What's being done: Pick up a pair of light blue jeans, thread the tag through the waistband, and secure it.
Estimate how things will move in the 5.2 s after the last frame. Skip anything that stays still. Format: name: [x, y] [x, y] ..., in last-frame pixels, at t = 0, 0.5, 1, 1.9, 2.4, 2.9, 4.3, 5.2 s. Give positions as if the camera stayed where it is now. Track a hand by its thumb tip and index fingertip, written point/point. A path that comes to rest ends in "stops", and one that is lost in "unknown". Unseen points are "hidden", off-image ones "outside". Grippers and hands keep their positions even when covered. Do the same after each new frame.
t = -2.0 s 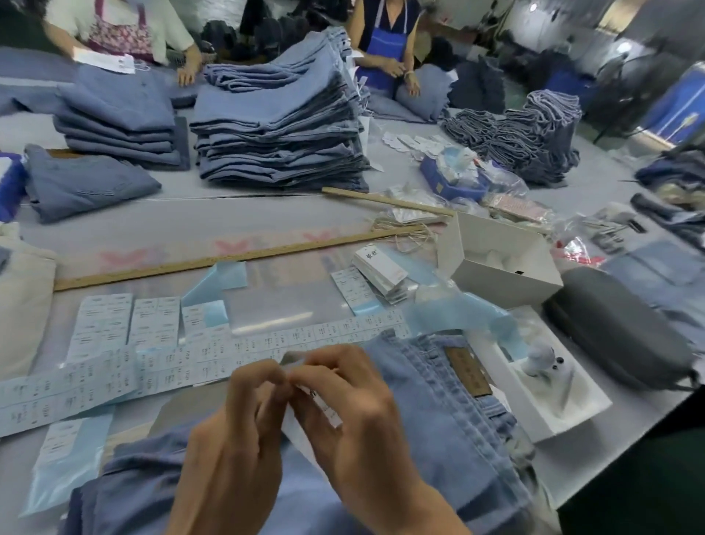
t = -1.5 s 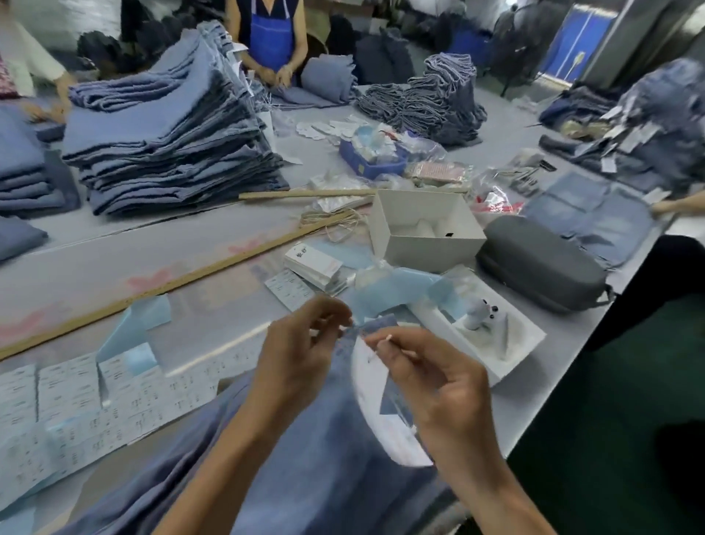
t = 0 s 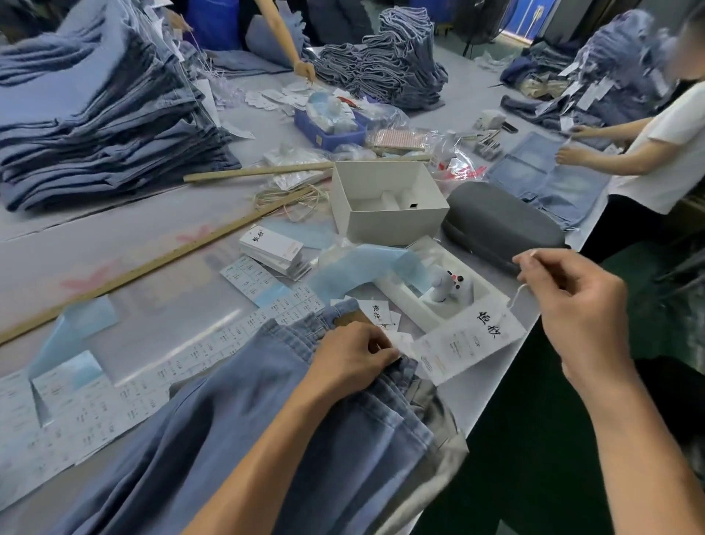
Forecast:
white hang tag with string: [467, 339] [471, 307] hidden hidden [437, 375] [450, 391] [394, 364] [398, 380]
light blue jeans: [259, 441] [255, 446] [246, 447] [254, 448] [251, 456] stops
left hand: [400, 348]/[392, 353] [394, 356]/[394, 345] [385, 347]/[386, 340] [380, 352]/[380, 342] [343, 310]/[325, 296] [306, 306]/[293, 292] [345, 316]/[332, 303] [384, 339]/[367, 319]
right hand: [529, 255]/[518, 254] [559, 200]/[540, 200] [396, 363]/[401, 380] [389, 354]/[385, 370] [414, 363]/[416, 325] [452, 391]/[454, 374] [383, 359]/[383, 354] [398, 333]/[392, 322]

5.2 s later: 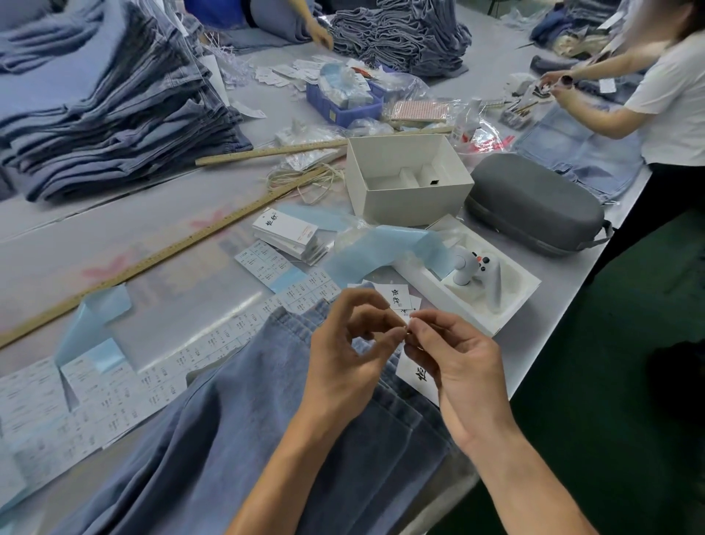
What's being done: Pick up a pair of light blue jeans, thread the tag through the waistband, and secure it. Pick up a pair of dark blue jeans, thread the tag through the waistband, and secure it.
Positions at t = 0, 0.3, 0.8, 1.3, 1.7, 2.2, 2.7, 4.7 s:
light blue jeans: [264, 441] [264, 441] [264, 441] [264, 441] [264, 441] [285, 426] [235, 419] hidden
left hand: [404, 330]/[384, 309] [407, 333]/[383, 314] [404, 336]/[370, 320] [407, 337]/[390, 329] [361, 325]/[366, 323] [146, 532]/[131, 491] outside unknown
right hand: [419, 323]/[412, 311] [410, 327]/[408, 316] [408, 329]/[407, 319] [413, 340]/[407, 332] [403, 329]/[396, 311] [110, 485]/[87, 428] outside unknown

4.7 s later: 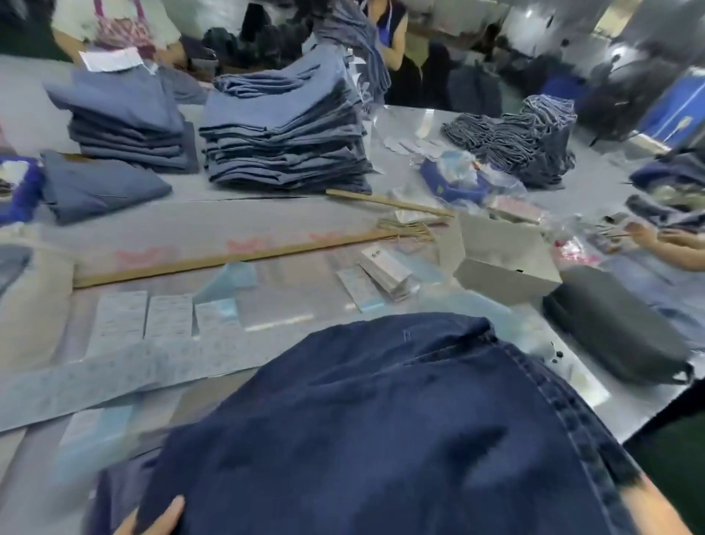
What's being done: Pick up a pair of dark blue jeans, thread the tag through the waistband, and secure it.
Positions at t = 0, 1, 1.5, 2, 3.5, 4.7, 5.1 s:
dark blue jeans: hidden hidden hidden hidden [425, 385] [389, 331] [389, 331]

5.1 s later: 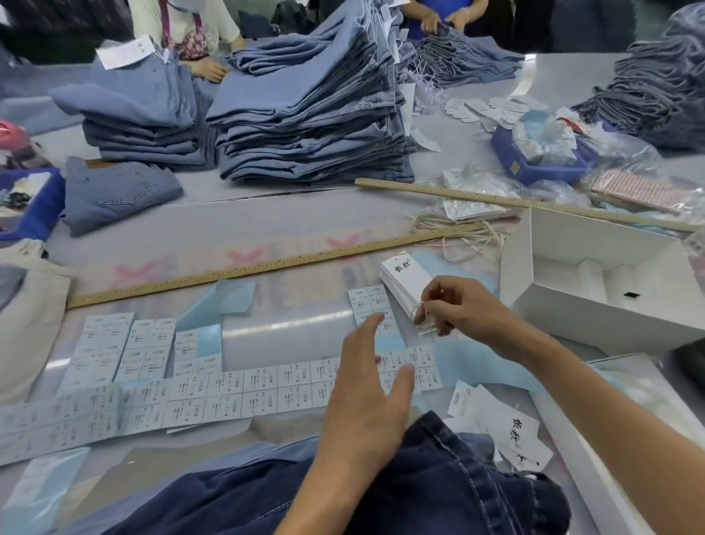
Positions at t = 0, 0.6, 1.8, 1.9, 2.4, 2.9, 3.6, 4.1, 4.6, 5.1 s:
dark blue jeans: [319, 496] [319, 496] outside outside outside outside outside outside outside outside
white tag string: [427, 325] [389, 331] hidden hidden outside outside outside outside outside outside
left hand: [417, 362]/[394, 308] [404, 359]/[418, 369] outside outside outside [553, 516]/[541, 516] outside/[517, 480] outside outside outside
right hand: [426, 310]/[425, 311] [490, 371]/[479, 367] outside outside outside outside outside outside outside outside

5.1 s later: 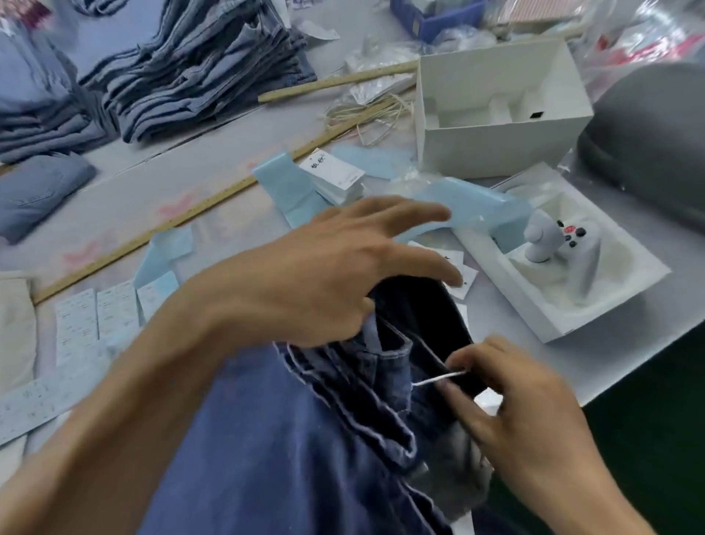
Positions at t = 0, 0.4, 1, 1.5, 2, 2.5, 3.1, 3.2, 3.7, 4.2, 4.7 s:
dark blue jeans: [286, 430] [256, 419] [260, 434] [276, 446] [274, 452] [275, 444] [263, 443] [263, 445] [354, 363] stops
white tag string: [438, 378] [437, 449] [405, 378] [408, 320] [414, 333] [423, 351] hidden hidden hidden [47, 379] [204, 263]
left hand: [372, 297]/[476, 274] [397, 349]/[413, 356] [335, 346]/[384, 356] [344, 360]/[368, 379] [350, 369]/[374, 379] [370, 309]/[362, 326] [386, 318]/[379, 332] [392, 312]/[393, 326] [368, 360]/[375, 320] [125, 416]/[117, 378] [189, 212]/[200, 214]
right hand: [440, 389]/[444, 382] [439, 425]/[438, 427] [408, 358]/[388, 341] [438, 319]/[437, 328] [405, 339]/[392, 332] [416, 329]/[409, 320] [406, 346]/[404, 354] [411, 340]/[410, 352] [388, 233]/[368, 241] [41, 357]/[53, 366] [159, 163]/[141, 173]

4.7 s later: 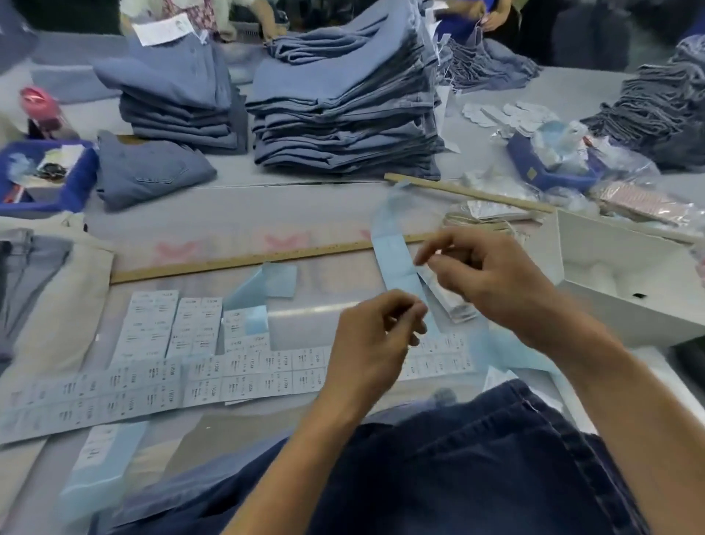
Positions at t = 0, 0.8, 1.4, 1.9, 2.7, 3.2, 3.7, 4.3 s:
white tag string: [441, 376] [443, 299] [453, 307] [454, 314] hidden hidden [443, 348] [452, 334]
short label strip with blue backing: [397, 259] [397, 259] [397, 259] [397, 259] [401, 298] [421, 316] [419, 314] [422, 321]
long label strip with blue backing: [286, 373] [286, 373] [348, 359] [363, 354] [406, 296] stops
left hand: [419, 308]/[427, 314] [419, 327]/[421, 335] [376, 372]/[403, 355] [372, 339]/[382, 342] [384, 227]/[387, 223] [410, 371]/[442, 353] [406, 311]/[400, 306] [419, 339]/[417, 310]
right hand: [430, 263]/[416, 268] [476, 260]/[477, 270] [452, 293]/[453, 305] [454, 300]/[451, 303] [436, 308]/[433, 311] [534, 236]/[523, 237] [424, 349]/[439, 337] [433, 333]/[439, 325]

